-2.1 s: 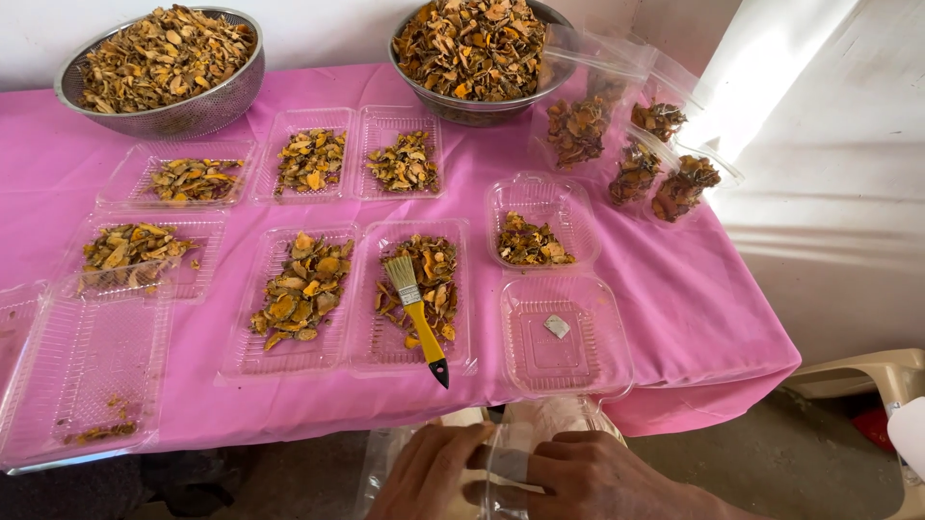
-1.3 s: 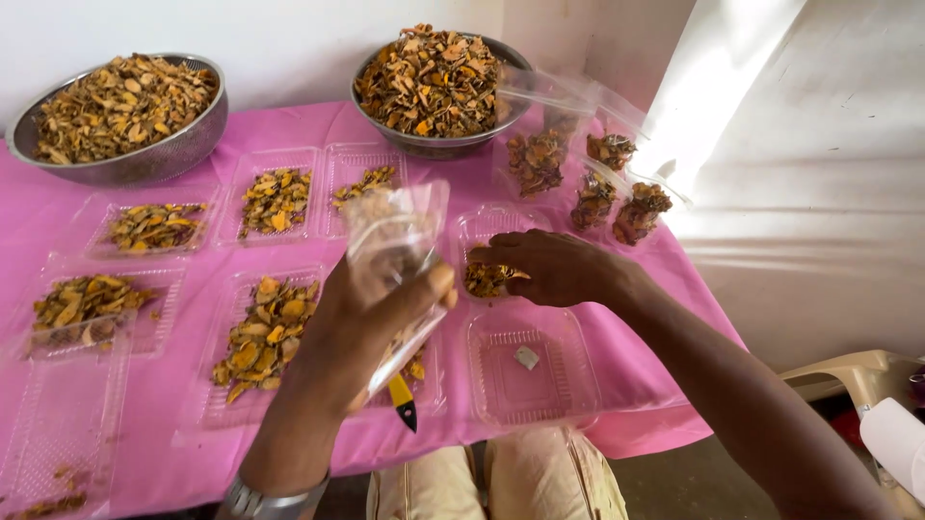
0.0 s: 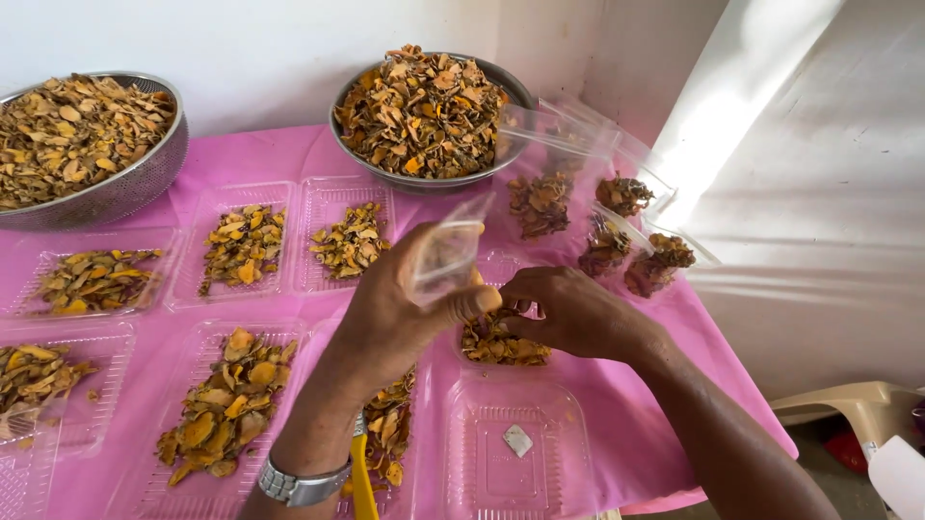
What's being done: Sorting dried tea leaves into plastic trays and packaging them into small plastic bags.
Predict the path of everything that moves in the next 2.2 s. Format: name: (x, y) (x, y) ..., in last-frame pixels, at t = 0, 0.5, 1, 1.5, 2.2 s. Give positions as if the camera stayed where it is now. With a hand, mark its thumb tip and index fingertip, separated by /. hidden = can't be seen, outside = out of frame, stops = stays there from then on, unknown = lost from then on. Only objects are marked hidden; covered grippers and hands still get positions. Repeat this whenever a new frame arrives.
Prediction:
small clear zip bag: (445, 263) (469, 285) (477, 292) (418, 315) (310, 241)
left hand: (483, 298)/(475, 212) (497, 323)/(470, 257) (513, 331)/(486, 268) (491, 366)/(473, 254) (373, 234)/(327, 186)
right hand: (503, 325)/(493, 308) (506, 327)/(499, 314) (501, 357)/(486, 302) (427, 375)/(417, 340) (408, 344)/(408, 312)

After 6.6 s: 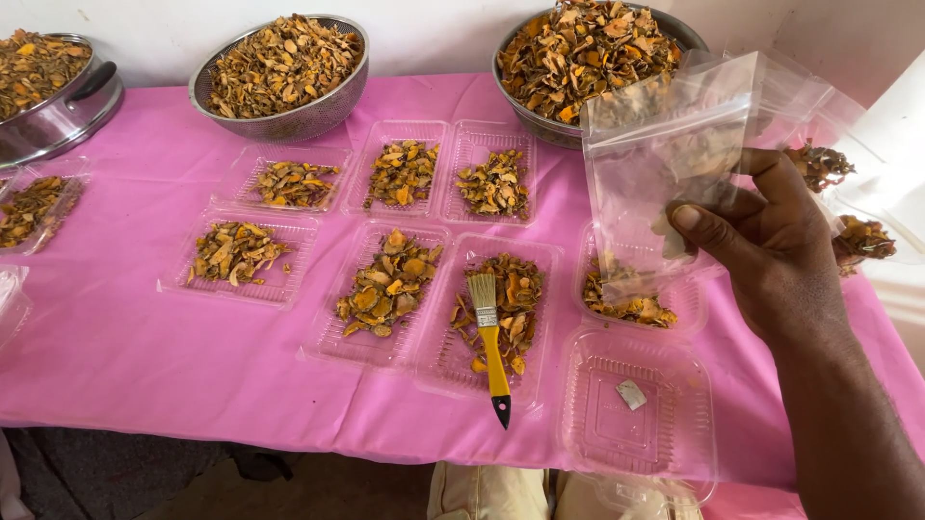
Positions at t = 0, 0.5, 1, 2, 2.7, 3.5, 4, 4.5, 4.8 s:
small clear zip bag: (665, 173) (650, 186) (576, 253) (574, 311) (605, 167) (574, 181) (581, 189) (583, 191) (586, 196)
portion of dried yellow-brown slices: (624, 300) (624, 300) (624, 300) (624, 300) (624, 300) (625, 279) (671, 196) (623, 157) (594, 176)
right hand: (682, 218)/(711, 181) (674, 222)/(701, 197) (619, 279)/(612, 257) (649, 320)/(620, 291) (654, 279)/(624, 225) (636, 275)/(620, 260) (686, 203)/(677, 174) (643, 145)/(621, 121) (611, 171)/(588, 145)

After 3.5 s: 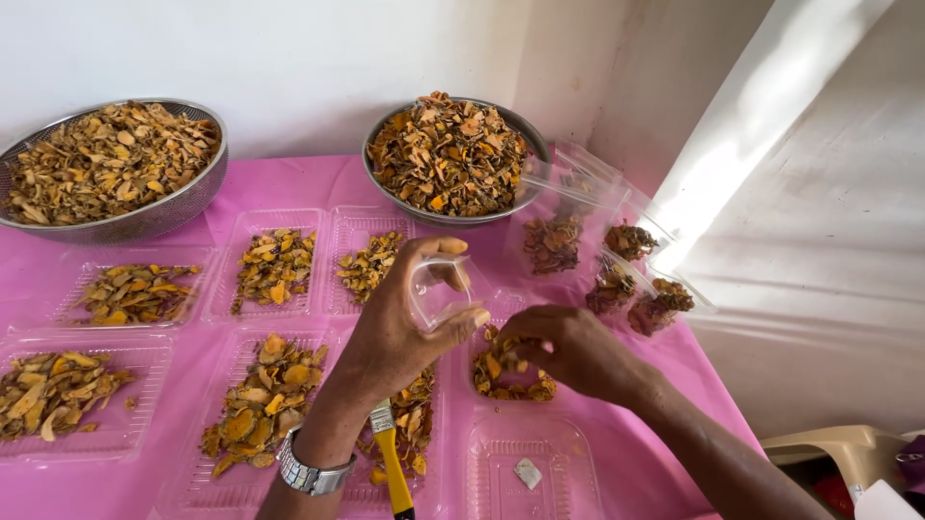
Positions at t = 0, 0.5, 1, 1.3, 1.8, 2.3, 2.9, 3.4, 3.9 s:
small clear zip bag: (441, 292) (448, 300) (452, 297) (455, 301) (453, 301) (455, 308) (443, 295) stops
portion of dried yellow-brown slices: (504, 357) (527, 292) (479, 271) (458, 285) (456, 290) (509, 373) (509, 373) (491, 369) (513, 335)
left hand: (481, 318)/(461, 250) (492, 332)/(473, 260) (495, 325)/(467, 259) (493, 325)/(479, 264) (503, 324)/(481, 272) (496, 331)/(481, 274) (485, 317)/(468, 262) stops
right hand: (513, 352)/(498, 339) (539, 299)/(528, 275) (492, 266)/(471, 245) (470, 288)/(446, 266) (484, 286)/(453, 263) (458, 292)/(451, 274) (521, 333)/(500, 292) (485, 390)/(469, 355) (501, 324)/(490, 317)

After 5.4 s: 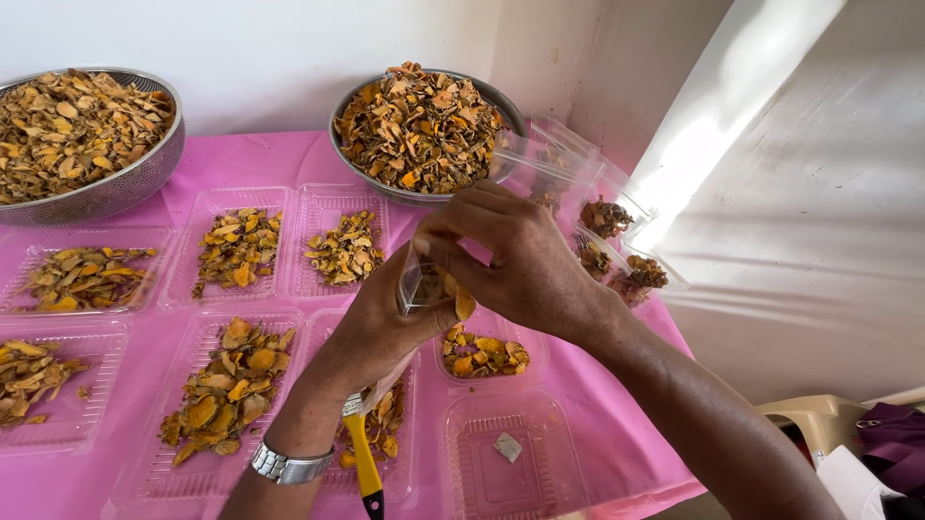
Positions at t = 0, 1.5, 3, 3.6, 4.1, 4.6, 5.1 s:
small clear zip bag: (425, 285) (403, 266) (417, 275) (420, 275) stops
clear hinged plastic tray with small sachet: (499, 387) (501, 381) (502, 381) (487, 389) (482, 405) stops
portion of dried yellow-brown slices: (455, 292) (461, 340) (424, 269) (426, 269) stops
left hand: (471, 301)/(463, 276) (445, 274)/(426, 231) (454, 287)/(445, 236) (458, 289)/(449, 239) stops
right hand: (423, 235)/(422, 236) (461, 352)/(453, 341) (494, 350)/(474, 305) (474, 357)/(445, 316) (505, 359)/(473, 333) (508, 383)/(462, 360) (494, 353)/(481, 346)

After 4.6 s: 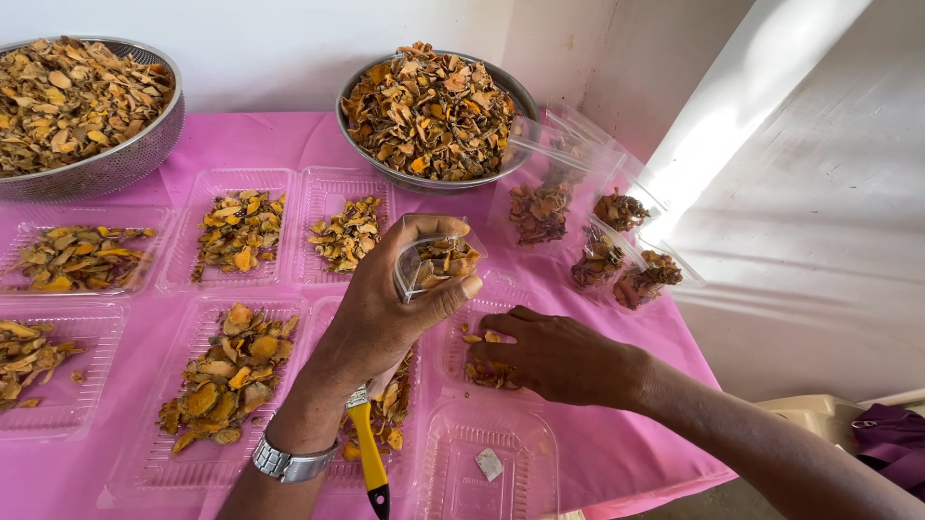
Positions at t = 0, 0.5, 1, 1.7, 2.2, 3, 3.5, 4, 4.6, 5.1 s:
small clear zip bag: (435, 269) (436, 271) (442, 278) (445, 275) (438, 269) (445, 271) (451, 278) (453, 280) (446, 272) (448, 271)
portion of dried yellow-brown slices: (445, 264) (446, 265) (457, 271) (452, 270) (448, 260) (453, 265) (460, 271) (467, 276) (453, 264) (454, 265)
left hand: (474, 283)/(461, 232) (476, 286)/(464, 235) (487, 299)/(479, 256) (486, 301)/(477, 254) (478, 291)/(471, 243) (487, 295)/(480, 245) (490, 299)/(486, 253) (500, 306)/(484, 270) (490, 298)/(483, 248) (488, 295)/(481, 249)
right hand: (513, 379)/(467, 355) (501, 349)/(488, 342) (464, 253)/(448, 218) (502, 236)/(482, 204) (524, 391)/(476, 335) (506, 380)/(490, 369) (534, 271)/(526, 255) (472, 254)/(449, 238) (544, 244)/(530, 228) (501, 376)/(478, 358)

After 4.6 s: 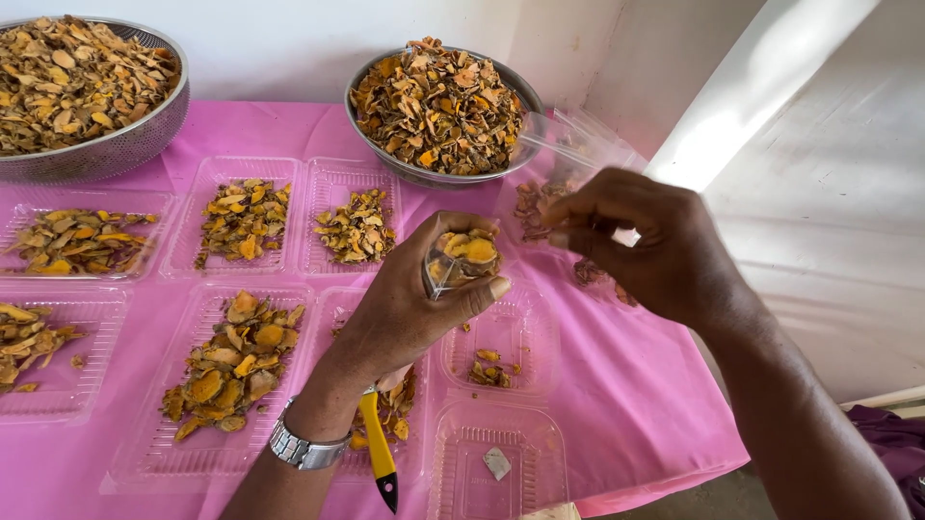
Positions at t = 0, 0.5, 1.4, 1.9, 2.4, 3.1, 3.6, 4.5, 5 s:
portion of dried yellow-brown slices: (467, 254) (467, 256) (470, 254) (470, 256) (470, 256) (476, 265) (481, 271) (465, 253) (469, 255)
left hand: (503, 287)/(496, 239) (501, 285)/(493, 240) (504, 283)/(493, 239) (503, 285)/(492, 240) (505, 287)/(495, 244) (509, 301)/(496, 260) (510, 300)/(498, 261) (499, 284)/(491, 241) (502, 284)/(496, 244)
right hand: (555, 236)/(543, 221) (504, 369)/(481, 350) (501, 374)/(469, 371) (485, 375)/(480, 365) (498, 356)/(493, 348) (500, 256)/(488, 242) (501, 249)/(481, 242) (464, 332)/(469, 329) (507, 344)/(504, 348)

